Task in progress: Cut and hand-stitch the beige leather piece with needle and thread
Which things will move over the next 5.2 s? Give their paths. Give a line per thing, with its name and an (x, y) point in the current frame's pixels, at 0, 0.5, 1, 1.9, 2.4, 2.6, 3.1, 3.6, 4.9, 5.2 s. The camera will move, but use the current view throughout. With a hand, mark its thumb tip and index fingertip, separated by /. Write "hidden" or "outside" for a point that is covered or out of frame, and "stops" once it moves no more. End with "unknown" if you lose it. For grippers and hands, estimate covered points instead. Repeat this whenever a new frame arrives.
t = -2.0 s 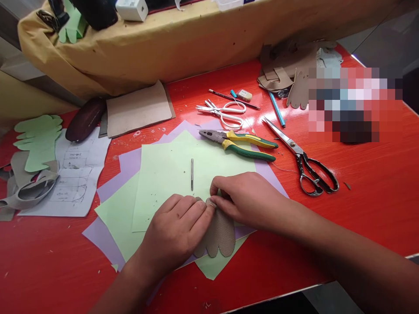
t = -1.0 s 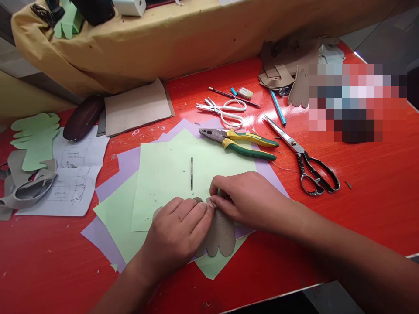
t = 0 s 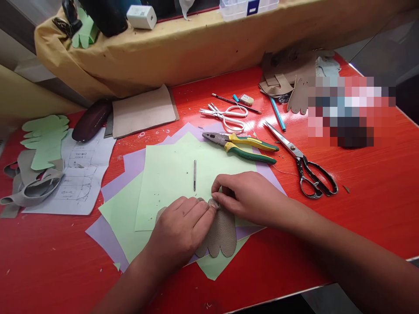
beige scalloped leather piece: (217, 232) (217, 232) (217, 232) (217, 232) (218, 232) (218, 232) (218, 232) (210, 229) (206, 233) (205, 233)
thin metal punch tool: (195, 175) (195, 175) (195, 175) (195, 175) (195, 175) (195, 175) (195, 175) (195, 175) (180, 167) (172, 167)
left hand: (210, 210)/(216, 208) (209, 209)/(216, 206) (208, 210)/(216, 207) (208, 210)/(215, 207) (209, 211)/(216, 207) (209, 210)/(216, 207) (209, 210)/(216, 207) (196, 194)/(201, 195) (182, 170)/(177, 166) (170, 171)/(166, 165)

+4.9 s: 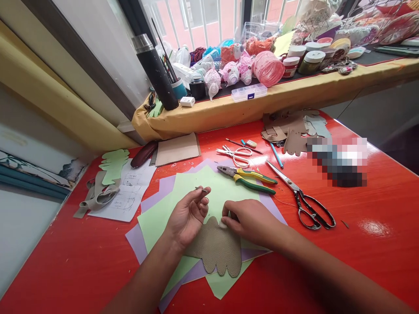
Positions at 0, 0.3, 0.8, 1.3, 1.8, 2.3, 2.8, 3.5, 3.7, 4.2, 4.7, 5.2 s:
thin metal punch tool: (200, 189) (195, 189) (199, 195) (213, 213) (214, 215) (215, 216) (216, 217) (216, 218) (215, 218) (218, 221) (214, 220) (212, 216)
left hand: (201, 191)/(199, 188) (194, 191)/(192, 186) (198, 193)/(196, 188) (216, 212)/(219, 216) (216, 214)/(218, 218) (217, 216)/(220, 220) (217, 215)/(221, 221) (217, 216)/(220, 222) (218, 217)/(220, 222) (220, 222)/(225, 226) (215, 221)/(221, 223) (213, 215)/(216, 217)

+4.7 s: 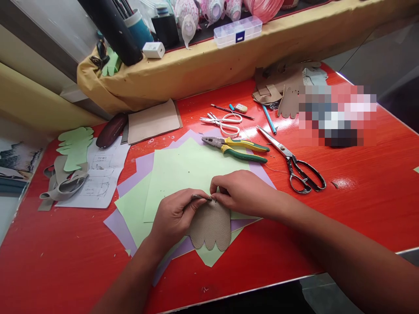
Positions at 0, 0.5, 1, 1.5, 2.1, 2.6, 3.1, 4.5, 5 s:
thin metal punch tool: (200, 197) (198, 193) (194, 191) (199, 192) (201, 191) (202, 190) (200, 190) (197, 187) (195, 186)
left hand: (201, 198)/(209, 199) (198, 192)/(203, 194) (199, 193)/(201, 195) (207, 198)/(200, 205) (208, 198)/(208, 200) (209, 198)/(209, 201) (209, 197)/(204, 202) (206, 194)/(198, 200) (205, 192)/(201, 197)

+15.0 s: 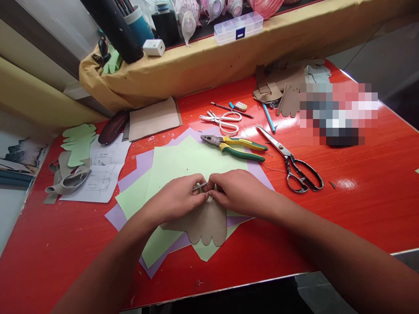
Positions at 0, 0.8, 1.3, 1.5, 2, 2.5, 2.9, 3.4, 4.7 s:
thin metal punch tool: (200, 186) (198, 185) (191, 193) (195, 193) (196, 191) (198, 190) stops
left hand: (206, 193)/(202, 195) (205, 183)/(205, 193) (196, 188)/(204, 189) (195, 185)/(201, 188) (196, 187)/(198, 187) (198, 190)/(205, 193) (199, 190)/(207, 193) stops

